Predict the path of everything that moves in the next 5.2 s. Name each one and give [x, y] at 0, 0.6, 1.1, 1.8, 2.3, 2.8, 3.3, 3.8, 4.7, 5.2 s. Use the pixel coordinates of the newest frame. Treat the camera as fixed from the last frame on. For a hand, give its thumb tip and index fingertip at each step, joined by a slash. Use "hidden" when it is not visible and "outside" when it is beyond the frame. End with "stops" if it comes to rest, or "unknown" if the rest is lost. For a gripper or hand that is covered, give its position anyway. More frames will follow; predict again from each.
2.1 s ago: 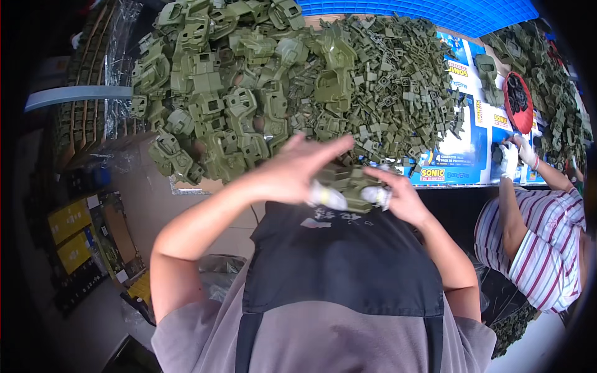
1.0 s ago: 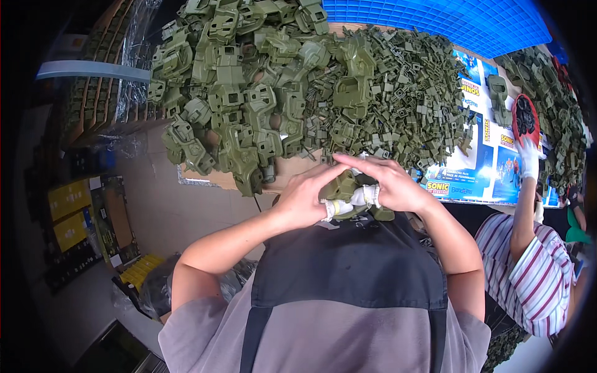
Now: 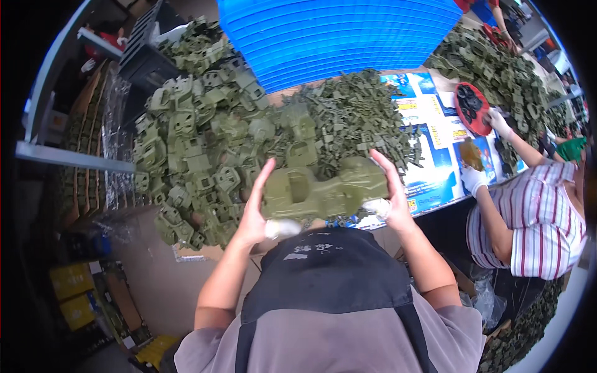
olive green toy vehicle body: [322, 191] [442, 117] [417, 85] stops
olive green toy vehicle shell: [300, 135] [300, 135] [301, 142] [336, 169] [342, 172] stops
olive green toy vehicle chassis: hidden hidden hidden [254, 210] [290, 202] [296, 219] [298, 229] [315, 227] [303, 223] [304, 229]
left hand: [299, 237]/[268, 162] [256, 181]/[244, 157] [297, 157]/[286, 148] [255, 220]/[261, 205] [300, 195]/[281, 170] [305, 207]/[313, 186] [313, 227]/[318, 203] [326, 236]/[327, 209] [301, 201]/[303, 191] [304, 207]/[307, 201]
right hand: [360, 207]/[372, 152] [453, 142]/[448, 139] [409, 102]/[410, 95] [349, 201]/[354, 166] [364, 157]/[377, 146] [341, 200]/[332, 190] [343, 219]/[325, 206] [352, 222]/[337, 211] [343, 242]/[322, 237] [332, 247]/[316, 245]

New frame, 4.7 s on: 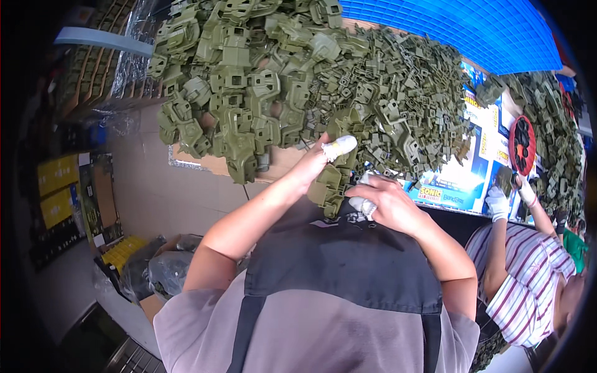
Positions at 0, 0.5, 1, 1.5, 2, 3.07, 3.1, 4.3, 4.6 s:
olive green toy vehicle shell: [397, 131] [397, 131] [396, 117] [340, 102] [343, 124] [353, 193] [353, 193] [348, 170] [364, 143]
olive green toy vehicle chassis: [336, 168] [332, 174] [319, 128] [349, 141] [342, 137] [351, 203] [351, 203] [352, 179] [364, 153]
left hand: [343, 142]/[346, 132] [342, 150]/[345, 144] [312, 111]/[313, 102] [360, 125]/[327, 89] [296, 123]/[233, 89] [347, 200]/[362, 167] [346, 201]/[363, 168] [336, 186]/[339, 131] [363, 153]/[358, 103]
right hand: [372, 206]/[353, 193] [357, 208]/[341, 198] [413, 157]/[417, 126] [361, 158]/[373, 122] [370, 161]/[381, 124] [366, 199]/[359, 177] [367, 200]/[359, 178] [353, 173]/[345, 127] [385, 153]/[412, 93]

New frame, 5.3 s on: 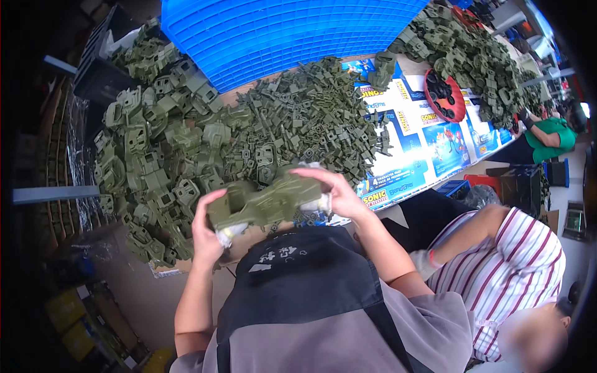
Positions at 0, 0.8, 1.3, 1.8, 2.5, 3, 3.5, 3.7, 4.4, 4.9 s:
olive green toy vehicle shell: [266, 200] [382, 73] hidden hidden hidden hidden hidden hidden hidden hidden
shiny gray-green toy vehicle part: [266, 163] [266, 163] [268, 179] outside hidden hidden hidden hidden hidden hidden
olive green toy vehicle shell: hidden hidden hidden hidden hidden hidden hidden hidden [131, 176] [248, 224]
olive green toy vehicle chassis: hidden hidden hidden hidden hidden hidden hidden hidden [149, 176] [255, 226]
left hand: [247, 226]/[224, 190] [175, 195]/[141, 186] [232, 242]/[210, 223] [170, 243]/[150, 240] [165, 256]/[144, 252] [168, 256]/[150, 251] [149, 256]/[134, 251] [124, 205]/[103, 197] [135, 213]/[134, 196] [273, 250]/[216, 219]
right hand: [302, 207]/[293, 171] [348, 127]/[344, 114] [291, 204]/[274, 180] [165, 168]/outside unknown

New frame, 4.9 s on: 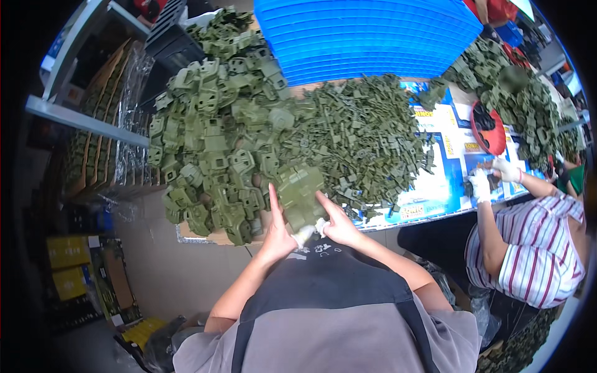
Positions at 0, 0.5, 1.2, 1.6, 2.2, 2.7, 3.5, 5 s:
olive green toy vehicle shell: [299, 193] [303, 180] [306, 165] stops
olive green toy vehicle chassis: [301, 203] [291, 199] [284, 185] [286, 191] [288, 197] [298, 199] [308, 212] [317, 205]
left hand: [313, 229]/[268, 185] [302, 223]/[270, 187] [272, 178]/[289, 174] [276, 177]/[279, 168] [278, 183]/[278, 175] [310, 195]/[315, 174] [319, 225]/[325, 196] [312, 176]/[329, 187]
right hand: [322, 225]/[314, 188] [317, 218]/[310, 180] [356, 145]/[356, 139] [354, 144]/[352, 137] [352, 142]/[352, 134] [340, 188]/[331, 175] [341, 214]/[334, 198] [378, 211]/[370, 202]

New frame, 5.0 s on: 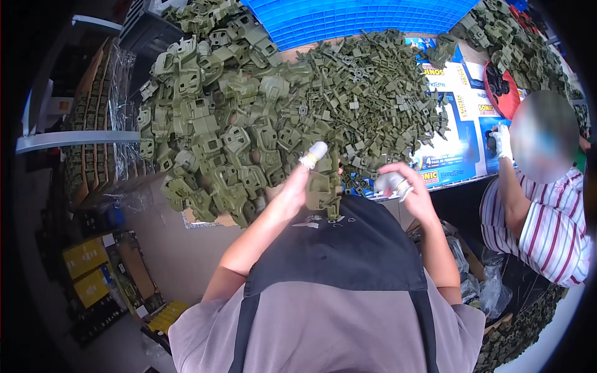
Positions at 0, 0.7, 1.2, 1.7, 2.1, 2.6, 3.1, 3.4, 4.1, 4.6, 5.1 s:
olive green toy vehicle shell: [303, 146] [303, 146] [303, 146] [308, 155] [299, 120] [265, 146] [308, 163] [330, 199] [323, 199] [285, 199] [304, 208]
olive green toy vehicle chassis: [324, 179] [328, 185] [329, 187] [266, 162] [269, 153] [279, 158] [315, 173] [337, 207] [332, 207] [299, 206] [319, 210]
left hand: [316, 147]/[335, 158] [332, 152]/[336, 151] [336, 162]/[340, 160] [246, 149]/[274, 144] [277, 148]/[263, 129] [290, 147]/[267, 133] [314, 173]/[280, 127] [334, 204]/[340, 169] [328, 202]/[332, 167] [313, 207]/[300, 168] [321, 207]/[310, 173]
right hand: [392, 183]/[382, 174] [365, 201]/[349, 195] [361, 210]/[345, 207] [341, 169]/[322, 146] [338, 160]/[340, 126] [317, 183]/[315, 143] [343, 176]/[341, 143] [354, 199]/[345, 173] [346, 197]/[342, 178] [321, 198]/[302, 167] [333, 193]/[303, 170]

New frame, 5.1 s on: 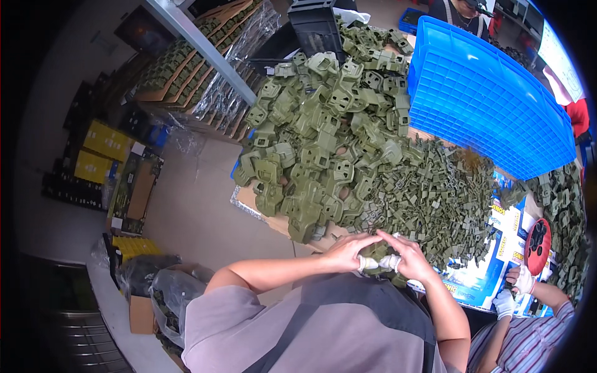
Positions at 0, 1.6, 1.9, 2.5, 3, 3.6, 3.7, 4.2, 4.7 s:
olive green toy vehicle shell: [380, 258] [518, 221] [517, 194] hidden hidden hidden hidden hidden hidden
olive green toy vehicle chassis: [382, 266] [518, 224] [517, 196] hidden hidden hidden hidden hidden hidden
olive green toy vehicle shell: hidden hidden hidden [393, 136] [405, 216] [426, 203] [424, 196] stops
olive green toy vehicle chassis: hidden hidden hidden [380, 142] [384, 229] [347, 205] [345, 208] [384, 232] [385, 246]
left hand: [373, 264]/[382, 235] [337, 192]/[335, 171] [332, 182]/[320, 157] [355, 135]/[359, 116] [383, 253]/[365, 201] [341, 210]/[339, 190] [338, 201]/[352, 203] [395, 229]/[396, 206] [399, 252]/[412, 233]
right hand: [389, 259]/[381, 229] [522, 242]/[527, 239] [497, 214]/[498, 204] [437, 228]/[446, 208] [387, 247]/[406, 219] [407, 228]/[426, 210] [436, 259]/[448, 252] [438, 257]/[445, 249] [422, 258]/[418, 243]

